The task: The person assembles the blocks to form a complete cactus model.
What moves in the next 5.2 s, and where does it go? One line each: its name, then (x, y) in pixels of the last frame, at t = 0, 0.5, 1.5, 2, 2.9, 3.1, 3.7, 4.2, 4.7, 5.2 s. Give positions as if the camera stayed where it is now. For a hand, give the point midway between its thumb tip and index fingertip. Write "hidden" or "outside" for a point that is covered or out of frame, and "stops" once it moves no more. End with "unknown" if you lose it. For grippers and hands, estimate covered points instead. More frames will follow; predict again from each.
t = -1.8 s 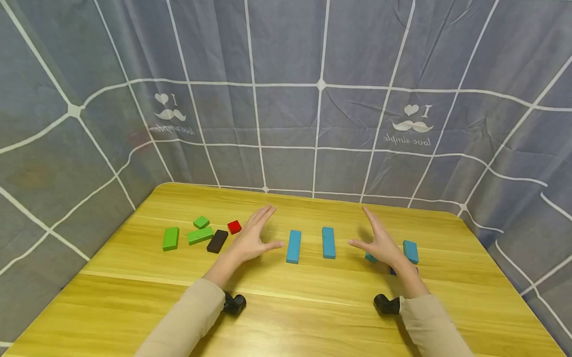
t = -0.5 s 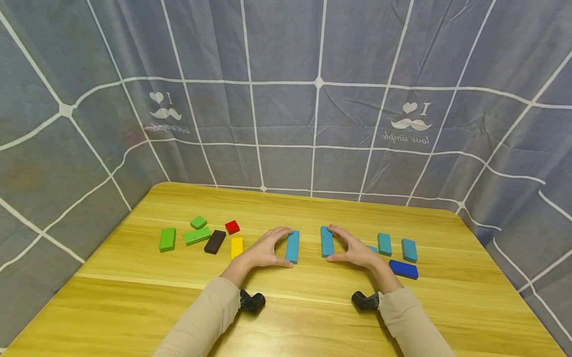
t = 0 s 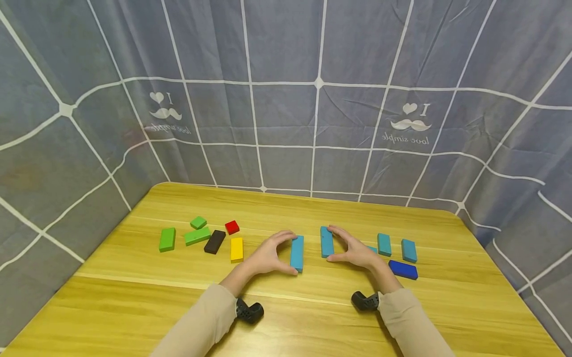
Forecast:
long light blue block: (298, 253) (310, 299) (315, 323) stops
long light blue block: (327, 241) (326, 242) (327, 243) (319, 263) (316, 272) stops
left hand: (296, 255) (310, 300) (314, 324) (314, 326) (314, 308) (313, 305) (312, 296) stops

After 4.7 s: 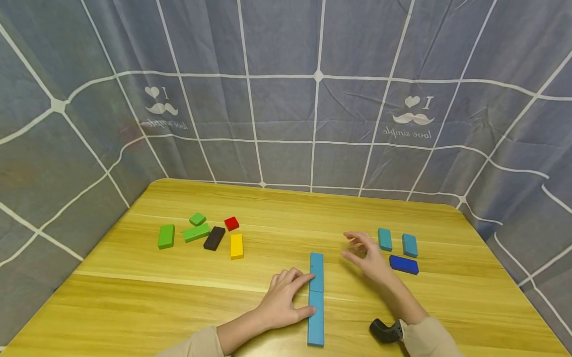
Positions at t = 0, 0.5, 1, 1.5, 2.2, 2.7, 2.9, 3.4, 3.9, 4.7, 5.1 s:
small light blue square block: (372, 247) (372, 247) (371, 248) (336, 242) (317, 244) stops
right hand: (341, 245) (370, 246) (370, 250) (335, 243) (316, 245) (317, 245) (317, 246) (317, 246) (357, 241) (408, 266) (405, 265)

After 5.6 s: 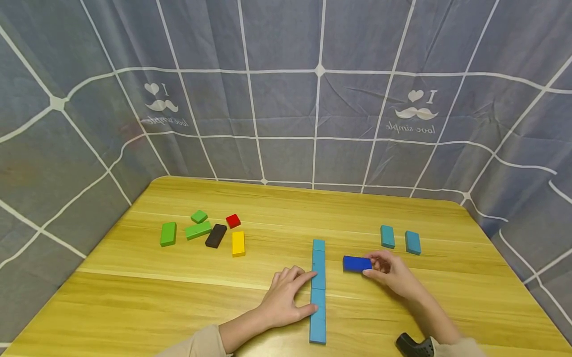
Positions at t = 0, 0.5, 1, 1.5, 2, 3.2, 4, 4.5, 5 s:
dark blue block: (357, 264) (339, 265) stops
medium light blue block: (387, 236) (387, 236) (387, 236) (387, 236) (387, 235) (348, 243) (347, 248) stops
right hand: (363, 266) (343, 268) (342, 269) (378, 236) (388, 236) (347, 245) (347, 244) (346, 247) (350, 242)

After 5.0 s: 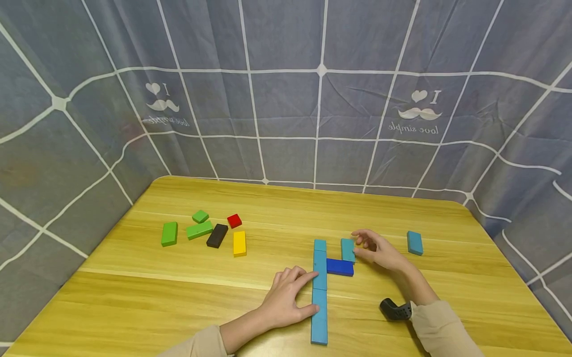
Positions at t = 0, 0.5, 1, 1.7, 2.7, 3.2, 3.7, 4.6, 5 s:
medium light blue block: (415, 243) (415, 243) (415, 241) (369, 225) (347, 227) stops
right hand: (352, 243) (403, 235) (417, 242) (369, 226) (348, 225) (347, 227) (349, 225) (346, 240) (346, 241)

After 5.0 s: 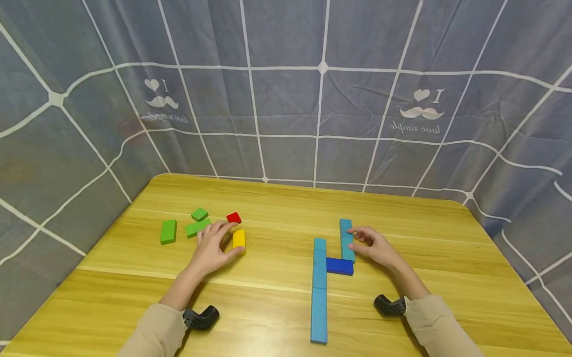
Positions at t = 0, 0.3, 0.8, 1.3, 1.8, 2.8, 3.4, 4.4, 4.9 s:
yellow block: (239, 240) (239, 241) (269, 231) (305, 222) (317, 223) (321, 229) stops
left hand: (239, 237) (237, 241) (268, 231) (304, 223) (315, 223) (318, 225) (314, 219) (220, 227) (214, 234)

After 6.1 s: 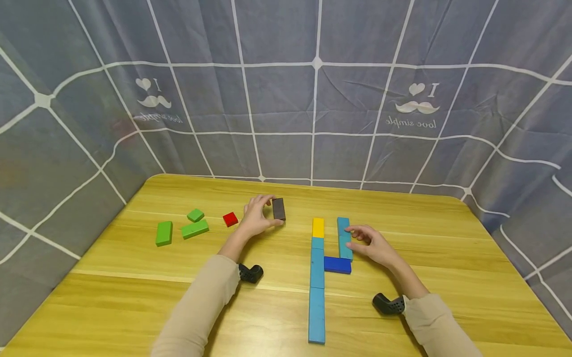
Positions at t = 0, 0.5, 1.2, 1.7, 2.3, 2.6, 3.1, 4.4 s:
dark brown block: (279, 209) (299, 207) (310, 208) (312, 208) (320, 209) stops
left hand: (277, 210) (297, 208) (309, 207) (309, 211) (319, 213) stops

